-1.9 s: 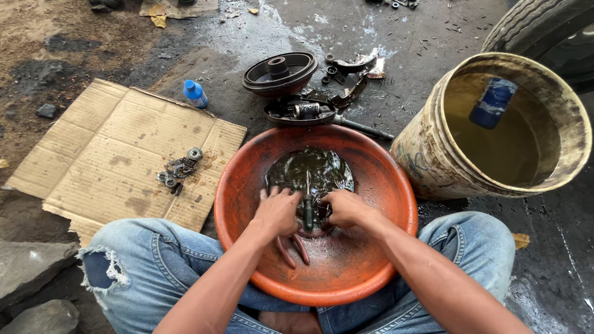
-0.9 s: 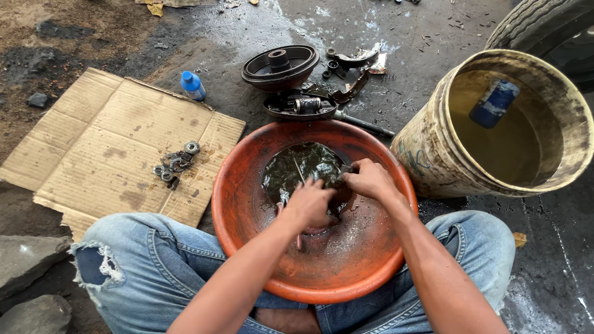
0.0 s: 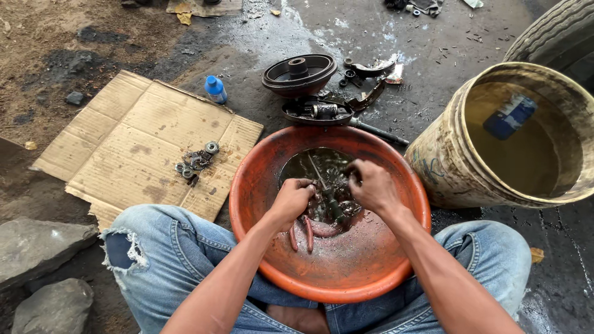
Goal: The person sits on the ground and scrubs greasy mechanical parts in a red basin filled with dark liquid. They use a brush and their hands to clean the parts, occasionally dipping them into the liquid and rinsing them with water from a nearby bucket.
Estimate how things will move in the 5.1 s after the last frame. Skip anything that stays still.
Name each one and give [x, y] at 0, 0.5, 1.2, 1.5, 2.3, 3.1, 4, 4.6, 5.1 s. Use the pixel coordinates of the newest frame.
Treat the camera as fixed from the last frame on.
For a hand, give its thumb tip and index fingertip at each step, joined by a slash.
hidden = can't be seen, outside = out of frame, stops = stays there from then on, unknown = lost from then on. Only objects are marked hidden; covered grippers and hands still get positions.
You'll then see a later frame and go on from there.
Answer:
bunch of small greasy metal pins and springs: [311, 186] [314, 182] [301, 183] [299, 186] [292, 181] hidden [294, 188] hidden hidden
left hand: [314, 189]/[320, 190] [315, 178]/[323, 176] [300, 167]/[305, 179] [303, 172]/[305, 179] [284, 158]/[299, 171] [304, 175]/[324, 184] [289, 165]/[296, 174] [295, 165]/[304, 169] [300, 162]/[314, 177]
right hand: [352, 177]/[349, 173] [336, 189]/[334, 184] [340, 205]/[350, 191] [361, 194]/[360, 186] [295, 172]/[297, 185] [322, 153]/[311, 157] [342, 171]/[356, 176] [287, 187]/[298, 163] [303, 177]/[299, 164]

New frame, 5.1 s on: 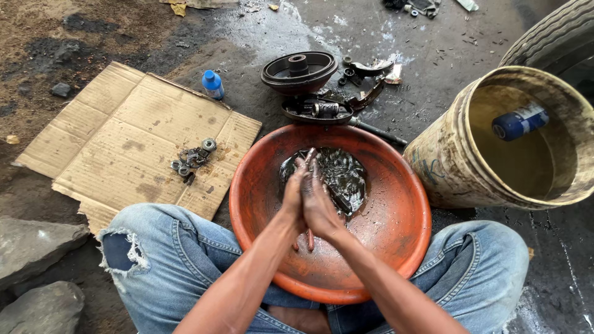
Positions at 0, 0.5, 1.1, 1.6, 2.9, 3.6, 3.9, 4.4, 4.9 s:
bunch of small greasy metal pins and springs: hidden [312, 180] [312, 177] [311, 179] [312, 175] [283, 176] [274, 172] [285, 168] [289, 173]
left hand: [304, 161]/[319, 176] [295, 164]/[317, 158] [300, 162]/[307, 166] [304, 165]/[308, 165] [302, 165]/[309, 160] [274, 149]/[280, 160] [262, 149]/[271, 161] [297, 167]/[292, 175] [302, 172]/[295, 179]
right hand: [309, 176]/[303, 163] [334, 166]/[336, 162] [333, 188]/[329, 182] [329, 190]/[326, 187] [338, 179]/[331, 186] [342, 182]/[341, 181] [332, 175]/[331, 158] [342, 209]/[331, 194] [355, 195]/[343, 172]

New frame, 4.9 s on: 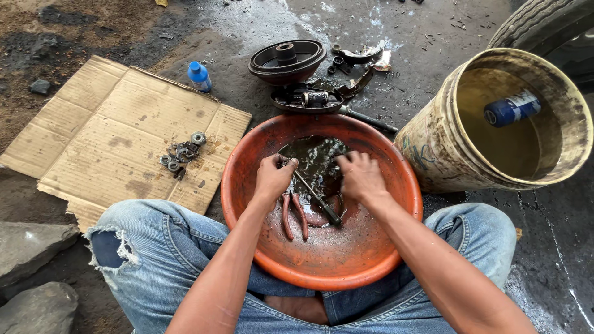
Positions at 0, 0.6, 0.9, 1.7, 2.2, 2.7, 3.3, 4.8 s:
screwdriver with dark green handle: [317, 199] [317, 199] [317, 199] [328, 177] hidden hidden [316, 198] hidden
bunch of small greasy metal pins and springs: [282, 162] [283, 164] [301, 172] [286, 175] [286, 172] [283, 170] hidden [310, 175]
left hand: [296, 161]/[289, 169] [294, 161]/[290, 167] [307, 167]/[304, 173] [289, 159]/[289, 166] [290, 157]/[289, 163] [285, 156]/[286, 159] [292, 164]/[289, 154] [297, 164]/[304, 172]
right hand: [349, 183]/[337, 160] [331, 193]/[328, 191] [330, 177]/[317, 170] [340, 169]/[343, 160] [336, 170]/[334, 154] [316, 166]/[316, 150] [338, 179]/[336, 172] [331, 164]/[329, 172]

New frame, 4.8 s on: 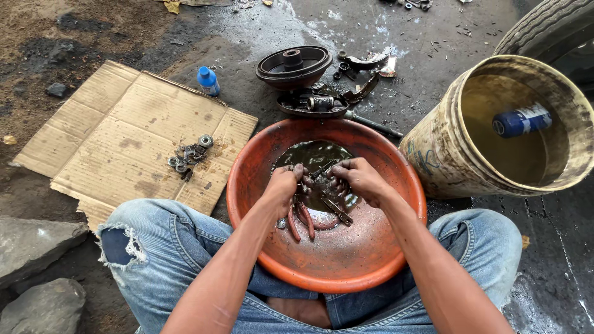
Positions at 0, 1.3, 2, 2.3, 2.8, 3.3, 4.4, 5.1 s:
left hand: [299, 167]/[306, 174] [303, 158]/[306, 166] [306, 156]/[306, 159] [301, 160]/[306, 163] [309, 163]/[311, 168] [303, 163]/[309, 164] [287, 148]/[295, 165] [298, 156]/[305, 169]
right hand: [332, 166]/[330, 175] [317, 186]/[312, 187] [311, 183]/[307, 187] [306, 176]/[307, 195] [313, 183]/[315, 186] [319, 179]/[315, 188] [313, 177]/[311, 194] [309, 188]/[310, 199]

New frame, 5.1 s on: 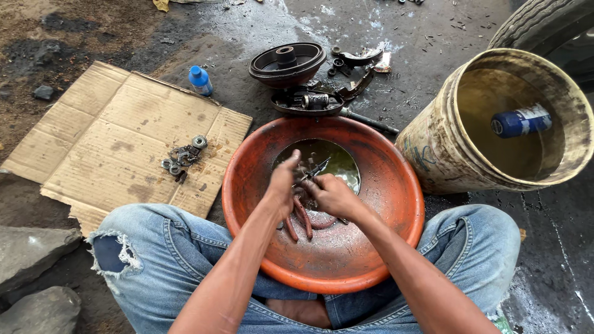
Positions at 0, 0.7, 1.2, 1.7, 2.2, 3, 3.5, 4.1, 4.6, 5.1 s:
screwdriver with dark green handle: hidden hidden hidden hidden hidden hidden hidden [290, 174] [293, 191] [303, 194]
bunch of small greasy metal pins and springs: [307, 174] [303, 179] [293, 180] hidden hidden [305, 178] [296, 182] [253, 163] [268, 168] [276, 173]
left hand: [295, 154]/[302, 167] [292, 158]/[311, 166] [283, 159]/[295, 165] [289, 157]/[307, 163] [290, 155]/[304, 160] [295, 159]/[300, 168] [280, 153]/[285, 164] [235, 140]/[247, 154] [258, 139]/[266, 153] [267, 147]/[272, 161]
right hand: [307, 187]/[308, 198] [328, 146]/[321, 148] [328, 158]/[321, 162] [295, 164]/[299, 147] [292, 152]/[293, 140] [316, 150]/[303, 168] [305, 196]/[303, 198] [320, 176]/[313, 167] [304, 189]/[304, 179] [308, 181]/[308, 164]

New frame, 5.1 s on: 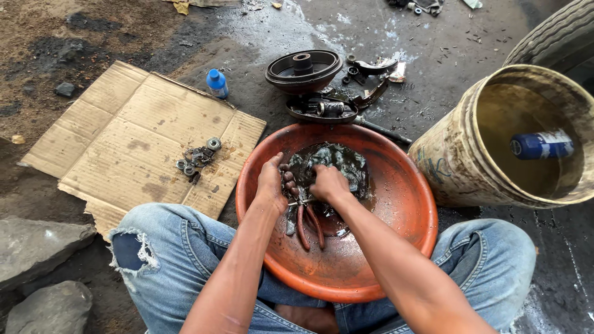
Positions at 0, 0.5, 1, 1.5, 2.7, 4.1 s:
bunch of small greasy metal pins and springs: [287, 179] [287, 178] [312, 184] [288, 186] hidden [320, 180]
left hand: [279, 153]/[284, 167] [282, 153]/[285, 167] [306, 166]/[316, 175] [283, 163]/[289, 172] [302, 163]/[316, 168] [308, 157]/[320, 163]
right hand: [317, 188]/[317, 171] [340, 196]/[334, 190] [334, 168]/[325, 166] [329, 156]/[346, 157] [312, 158]/[305, 148] [328, 192]/[328, 203]

